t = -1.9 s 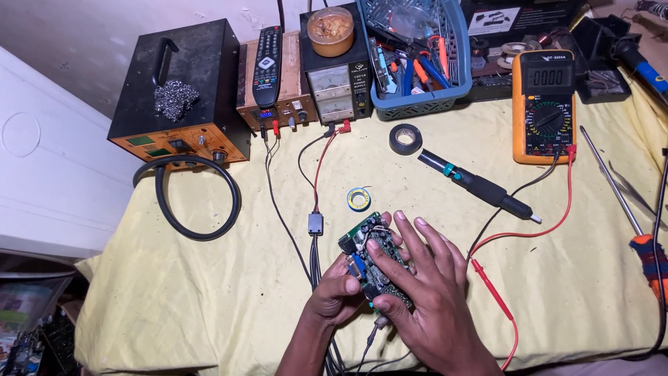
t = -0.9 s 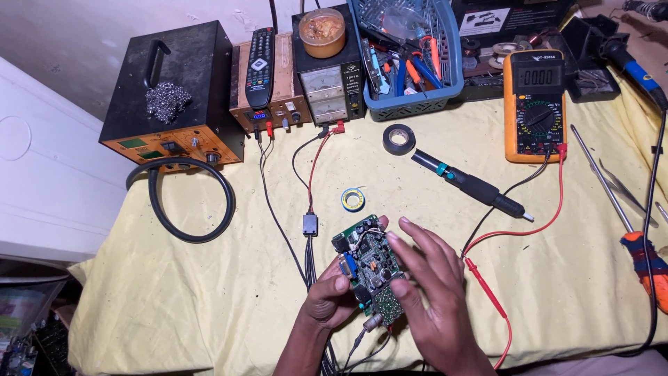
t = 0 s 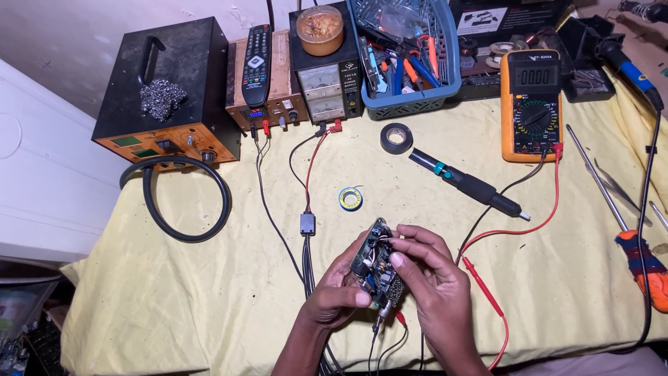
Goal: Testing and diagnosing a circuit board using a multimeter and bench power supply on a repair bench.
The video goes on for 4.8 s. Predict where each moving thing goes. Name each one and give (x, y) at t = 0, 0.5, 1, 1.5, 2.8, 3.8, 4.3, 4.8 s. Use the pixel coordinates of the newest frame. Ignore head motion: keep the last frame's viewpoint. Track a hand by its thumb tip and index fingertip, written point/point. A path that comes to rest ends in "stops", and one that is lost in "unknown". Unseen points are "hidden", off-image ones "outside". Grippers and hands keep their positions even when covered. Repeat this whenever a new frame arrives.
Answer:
green circuit board: (378, 266) (378, 266) (376, 259) (369, 253) (375, 243) (383, 250) stops
left hand: (369, 299)/(386, 228) (369, 298)/(386, 226) (358, 282)/(373, 229) (347, 270)/(370, 223) (353, 240)/(374, 220) (365, 243)/(387, 225) stops
right hand: (395, 258)/(389, 244) (401, 255)/(389, 243) (404, 256)/(388, 237) (399, 261)/(392, 232) (374, 263)/(369, 237) (380, 241)/(379, 240) stops

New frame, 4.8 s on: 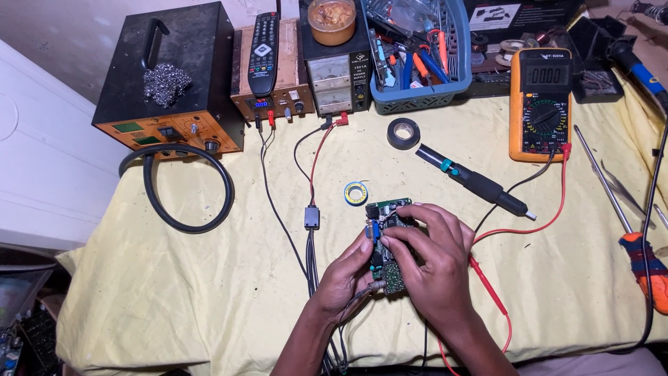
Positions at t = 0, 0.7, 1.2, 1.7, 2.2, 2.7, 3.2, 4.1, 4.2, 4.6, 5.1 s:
green circuit board: (388, 245) (375, 236) (375, 236) (383, 235) (378, 243) (383, 236) (387, 226) (382, 232) stops
left hand: (369, 238)/(390, 219) (345, 233)/(386, 210) (345, 234)/(385, 211) (367, 242)/(375, 217) (386, 248)/(373, 224) (386, 233)/(379, 215) (383, 217)/(386, 206) (379, 212)/(382, 207) stops
right hand: (387, 237)/(384, 233) (405, 267)/(408, 258) (403, 266)/(407, 254) (412, 267)/(419, 248) (411, 276)/(416, 253) (413, 266)/(416, 237) (414, 254)/(413, 233) (408, 261)/(407, 239) stops

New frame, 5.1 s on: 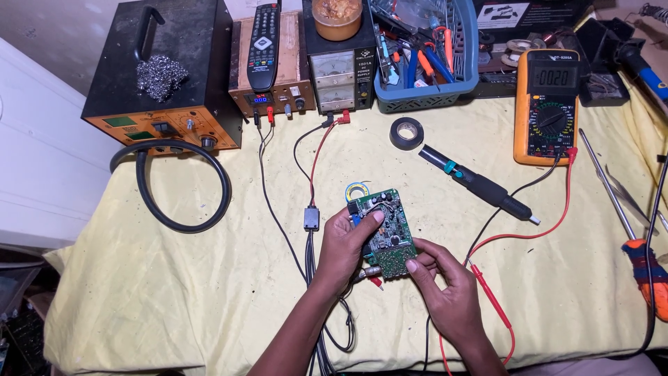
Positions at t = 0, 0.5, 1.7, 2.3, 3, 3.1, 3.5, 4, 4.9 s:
left hand: (382, 213)/(385, 207) (382, 213)/(384, 213) (381, 213)/(382, 211) (285, 124)/(294, 126) (288, 110)/(299, 125) (290, 112)/(294, 122) (288, 111)/(290, 121) (289, 108)/(289, 120) (292, 115)/(285, 113)
right hand: (410, 263)/(410, 242) (424, 256)/(427, 235) (430, 253)/(422, 237) stops

